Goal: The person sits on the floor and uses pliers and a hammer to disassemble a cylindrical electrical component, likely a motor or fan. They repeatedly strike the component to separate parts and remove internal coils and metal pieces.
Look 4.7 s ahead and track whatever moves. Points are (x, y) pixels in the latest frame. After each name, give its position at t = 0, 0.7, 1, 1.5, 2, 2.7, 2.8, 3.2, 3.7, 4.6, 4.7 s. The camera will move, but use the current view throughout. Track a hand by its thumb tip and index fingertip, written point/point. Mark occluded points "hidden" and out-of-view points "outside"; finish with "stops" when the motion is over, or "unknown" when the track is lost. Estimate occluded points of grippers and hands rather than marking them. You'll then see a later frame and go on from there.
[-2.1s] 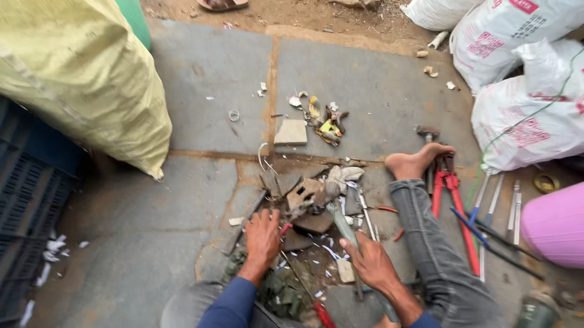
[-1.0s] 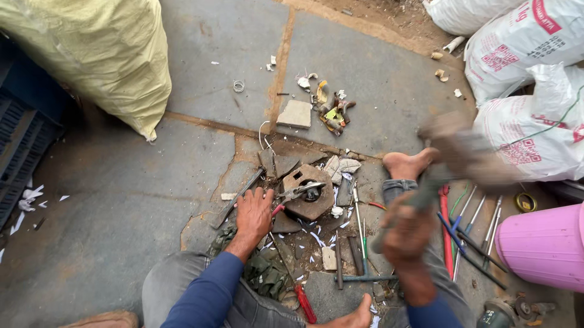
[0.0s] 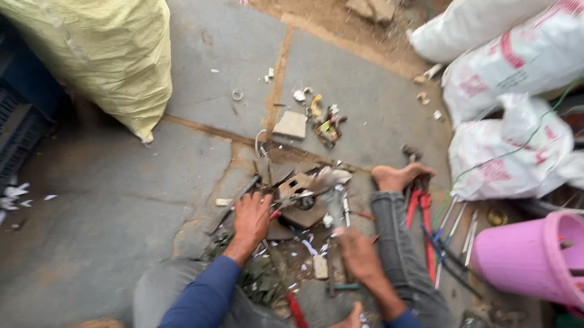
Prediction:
hammer with grey metal handle: (336, 205) (349, 207) (527, 160) (520, 165) (366, 198) (385, 189) (512, 149) (324, 219) (395, 199) (335, 253) (332, 256)
pliers with pink-red handles: (278, 208) (290, 206) (293, 200) (301, 204) (297, 203) (291, 210) (293, 207) (281, 218) (288, 211) (299, 202) (300, 198)
round metal motor part with copper coil: (305, 197) (317, 195) (317, 191) (326, 194) (324, 192) (317, 199) (317, 198) (315, 200) (313, 202) (326, 186) (328, 180)
left hand: (266, 213)/(269, 198) (278, 213)/(278, 195) (277, 210)/(280, 193) (288, 216)/(288, 195) (290, 208)/(291, 192) (282, 216)/(278, 201) (288, 212)/(280, 196) (283, 219)/(278, 202) (280, 224)/(272, 206) (283, 219)/(284, 204) (288, 216)/(289, 203)
right hand: (342, 230)/(343, 239) (353, 226)/(347, 237) (468, 204)/(441, 197) (506, 211)/(476, 209) (374, 226)/(368, 238) (387, 227)/(378, 236) (474, 209)/(447, 210) (328, 238)/(332, 248) (392, 233)/(380, 240) (327, 267)/(325, 274) (324, 270)/(320, 276)

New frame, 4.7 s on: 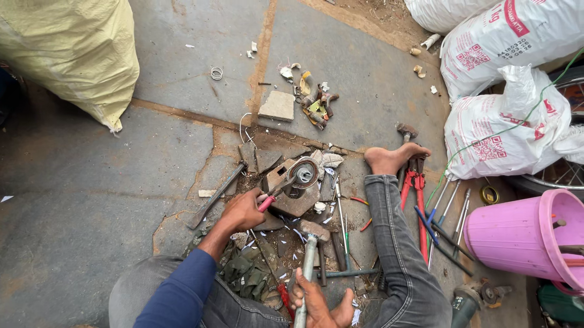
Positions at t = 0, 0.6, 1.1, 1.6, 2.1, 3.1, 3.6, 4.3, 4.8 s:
hammer with grey metal handle: (309, 257) (302, 267) stops
pliers with pink-red handles: (273, 195) (286, 199) (289, 201) (287, 204) (287, 199) (291, 202) (286, 201) (275, 183) (257, 160)
round metal motor part with copper coil: (304, 173) (322, 176) (325, 178) (320, 183) (321, 182) (326, 181) (318, 181) (294, 151) (274, 126)
left hand: (258, 217)/(261, 201) (276, 224)/(280, 206) (273, 227)/(285, 201) (285, 222)/(286, 201) (286, 226)/(278, 205) (284, 228)/(280, 200) (280, 226)/(272, 205) (279, 206)/(270, 207) (264, 177)/(253, 175)
right hand: (301, 271)/(297, 276) (300, 270)/(309, 273) (340, 188)/(334, 183) (339, 191)/(331, 188) (338, 191)/(331, 187) (341, 190)/(333, 189) (337, 201)/(334, 197) (317, 255)/(316, 250) (282, 187)/(286, 186)

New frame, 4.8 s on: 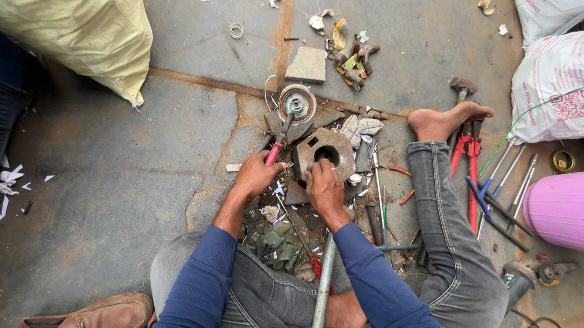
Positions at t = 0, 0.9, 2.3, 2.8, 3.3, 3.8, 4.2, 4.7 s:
pliers with pink-red handles: (278, 144) (251, 129) hidden hidden hidden (387, 266) (377, 253) (381, 245)
round metal motor part with copper coil: (297, 104) (264, 87) hidden hidden hidden (407, 227) (403, 220) (410, 216)
left hand: (287, 164)/(275, 160) (259, 147)/(247, 136) (552, 274)/(540, 284) (569, 226)/(546, 223) unknown
right hand: (308, 171)/(312, 171) (261, 158)/(265, 146) outside outside outside outside outside outside

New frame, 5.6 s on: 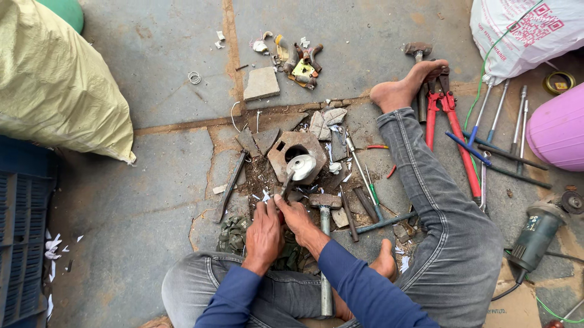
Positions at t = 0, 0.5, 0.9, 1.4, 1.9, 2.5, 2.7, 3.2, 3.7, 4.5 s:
hammer with grey metal handle: (326, 232) (326, 232) (326, 232) (326, 232) (338, 237) (344, 132) (299, 183) (328, 159) (343, 197) (337, 163)
pliers with pink-red handles: (285, 191) (279, 203) (274, 213) (254, 209) (255, 213) (253, 207) (250, 211) (265, 209) (298, 232) (298, 232)
round metal motor part with copper coil: (301, 168) (293, 172) (286, 179) (270, 178) (269, 181) (265, 177) (261, 178) (266, 178) (288, 195) (289, 196)
left hand: (276, 220)/(270, 197) (277, 225)/(267, 212) (281, 235)/(268, 227) (265, 236)/(255, 229) (263, 231)/(258, 235) (251, 232)/(249, 233) (248, 224)/(243, 230) (278, 224)/(269, 235) (312, 243)/(299, 243) (312, 250)/(301, 247)
right hand: (274, 193)/(271, 209) (271, 199)/(265, 217) (311, 234)/(311, 228) (334, 234)/(340, 231) (324, 236)/(327, 242) (324, 182)/(325, 168) (298, 208)/(308, 202) (316, 191)/(320, 187) (340, 221)/(344, 221) (342, 200)/(345, 194)

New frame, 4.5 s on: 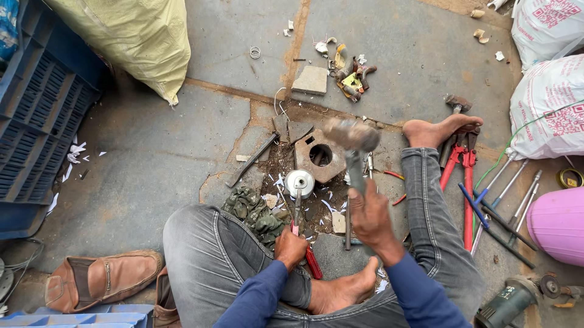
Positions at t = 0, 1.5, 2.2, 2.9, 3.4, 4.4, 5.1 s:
hammer with grey metal handle: (354, 169) (384, 210) (391, 166) (366, 173) (356, 174) (392, 177) (350, 217)
pliers with pink-red handles: (297, 217) (344, 207) (334, 189) (326, 183) (324, 182) (332, 182) (327, 206)
round metal motor part with copper coil: (299, 183) (354, 176) (347, 161) (342, 157) (337, 155) (350, 153) (344, 152)
left hand: (304, 236)/(293, 231) (351, 224)/(336, 218) (336, 206)/(327, 200) (319, 201)/(318, 200) (317, 199)/(314, 196) (331, 198)/(326, 197) (312, 225)/(330, 247)
right hand: (354, 195)/(356, 194) (382, 221)/(381, 226) (388, 177)/(384, 180) (357, 180)/(362, 186) (343, 180)/(345, 183) (361, 183)/(363, 186) (339, 222)/(340, 225)

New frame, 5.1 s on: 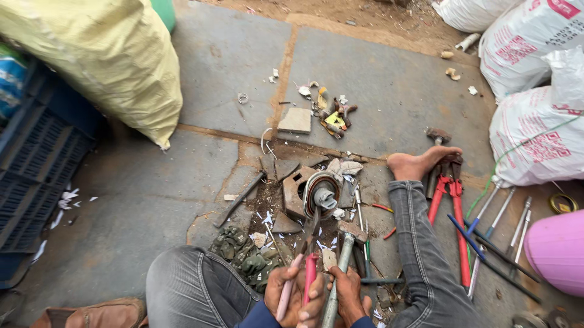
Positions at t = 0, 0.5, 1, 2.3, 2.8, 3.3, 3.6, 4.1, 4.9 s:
hammer with grey metal handle: (344, 258) (337, 261) (333, 263) (324, 259) (324, 259) (325, 238) (369, 149) (333, 191) (363, 161)
pliers with pink-red handles: (308, 251) (306, 270) (305, 290) (278, 197) (277, 199) (269, 189) (271, 190) (268, 189) (264, 189)
round metal motor part with copper coil: (322, 194) (323, 211) (323, 228) (301, 184) (300, 185) (292, 178) (292, 178) (288, 176) (285, 177)
right hand: (329, 264)/(330, 268) (324, 277)/(334, 279) (325, 279)/(337, 280) (312, 260)/(313, 263) (312, 267)/(314, 270) (311, 255)/(318, 256) (358, 188)/(350, 188) (341, 210)/(337, 225) (362, 196)/(349, 212)

